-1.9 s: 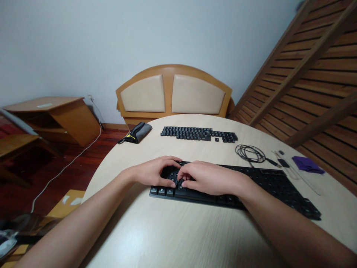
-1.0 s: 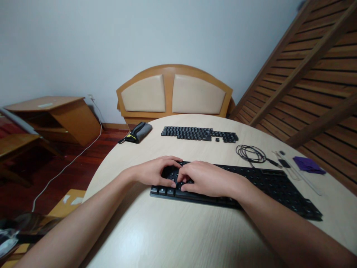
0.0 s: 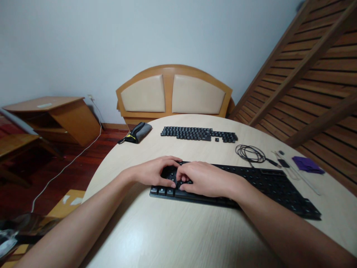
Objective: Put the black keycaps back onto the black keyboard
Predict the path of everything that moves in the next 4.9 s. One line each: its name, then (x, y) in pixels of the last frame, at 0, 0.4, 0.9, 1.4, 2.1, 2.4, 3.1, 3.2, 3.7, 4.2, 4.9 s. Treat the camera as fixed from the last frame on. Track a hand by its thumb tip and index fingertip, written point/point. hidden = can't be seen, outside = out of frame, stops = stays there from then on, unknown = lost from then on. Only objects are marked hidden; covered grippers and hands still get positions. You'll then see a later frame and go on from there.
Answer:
right hand: (184, 187)/(180, 185) (184, 184)/(181, 186) (184, 187)/(180, 186) (183, 183)/(179, 186) (186, 185)/(183, 188) (184, 187)/(183, 189) (185, 185)/(184, 190) (186, 185)/(185, 191) (185, 183)/(184, 189) stops

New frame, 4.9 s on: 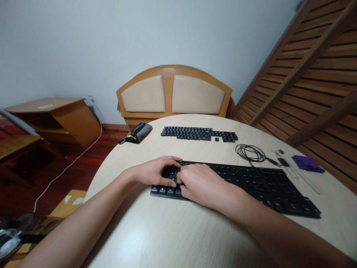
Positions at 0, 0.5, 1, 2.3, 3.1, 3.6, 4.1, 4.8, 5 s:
black keycap: hidden hidden hidden hidden hidden (179, 141) (191, 152) (189, 175) (189, 178)
right hand: (182, 183)/(183, 187) (183, 183)/(183, 187) (183, 183)/(182, 186) (185, 193)/(181, 187) (181, 142)/(179, 135) (180, 143)/(179, 141) (193, 154)/(190, 152) (193, 178)/(189, 177) (195, 181)/(189, 179)

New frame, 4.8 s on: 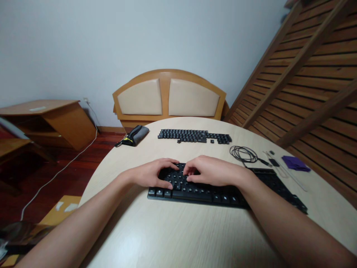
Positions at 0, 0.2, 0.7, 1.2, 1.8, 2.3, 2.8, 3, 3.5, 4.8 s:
black keycap: (186, 176) (186, 179) (184, 183) (183, 185) (183, 185) (182, 185) (182, 186) (182, 186) (184, 186) hidden
right hand: (189, 179)/(185, 179) (191, 182)/(185, 181) (188, 182)/(184, 183) (187, 185)/(183, 185) (187, 186)/(184, 187) (186, 186)/(185, 188) (186, 186)/(186, 188) (187, 187)/(187, 190) (190, 185)/(187, 191) (187, 184)/(188, 187)

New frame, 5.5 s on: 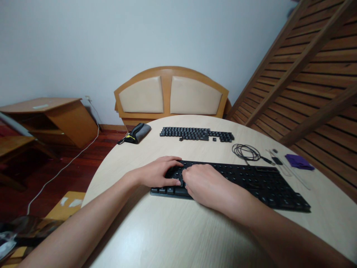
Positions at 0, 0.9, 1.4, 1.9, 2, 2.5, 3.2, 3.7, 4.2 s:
black keycap: (181, 139) (181, 139) (181, 139) (181, 139) (181, 139) (181, 139) (180, 140) (184, 151) (193, 169)
left hand: (180, 186)/(185, 167) (180, 186)/(185, 167) (180, 186)/(185, 168) (179, 186)/(185, 169) (180, 187)/(184, 168) (180, 186)/(184, 167) (180, 186)/(184, 168) (180, 186)/(183, 168) (190, 175)/(191, 167)
right hand: (188, 181)/(187, 183) (188, 180)/(189, 185) (190, 181)/(190, 185) (189, 173)/(187, 177) (190, 167)/(187, 171) (186, 154)/(182, 145) (184, 141)/(180, 140) (186, 152)/(186, 151) (194, 169)/(191, 169)

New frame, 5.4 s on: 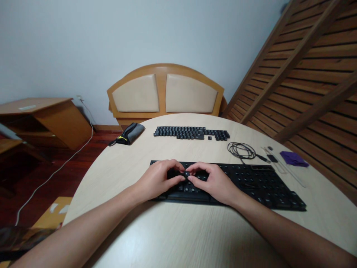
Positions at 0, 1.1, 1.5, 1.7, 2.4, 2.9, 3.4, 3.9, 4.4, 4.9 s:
black keycap: (186, 175) (187, 179) (185, 183) (184, 185) (185, 182) (184, 184) stops
left hand: (183, 179)/(184, 172) (180, 192)/(186, 175) (180, 192)/(185, 177) (179, 193)/(185, 176) stops
right hand: (189, 177)/(185, 173) (190, 180)/(185, 178) (188, 185)/(184, 183) (188, 188)/(186, 186) (188, 182)/(185, 180) (187, 185)/(184, 184) stops

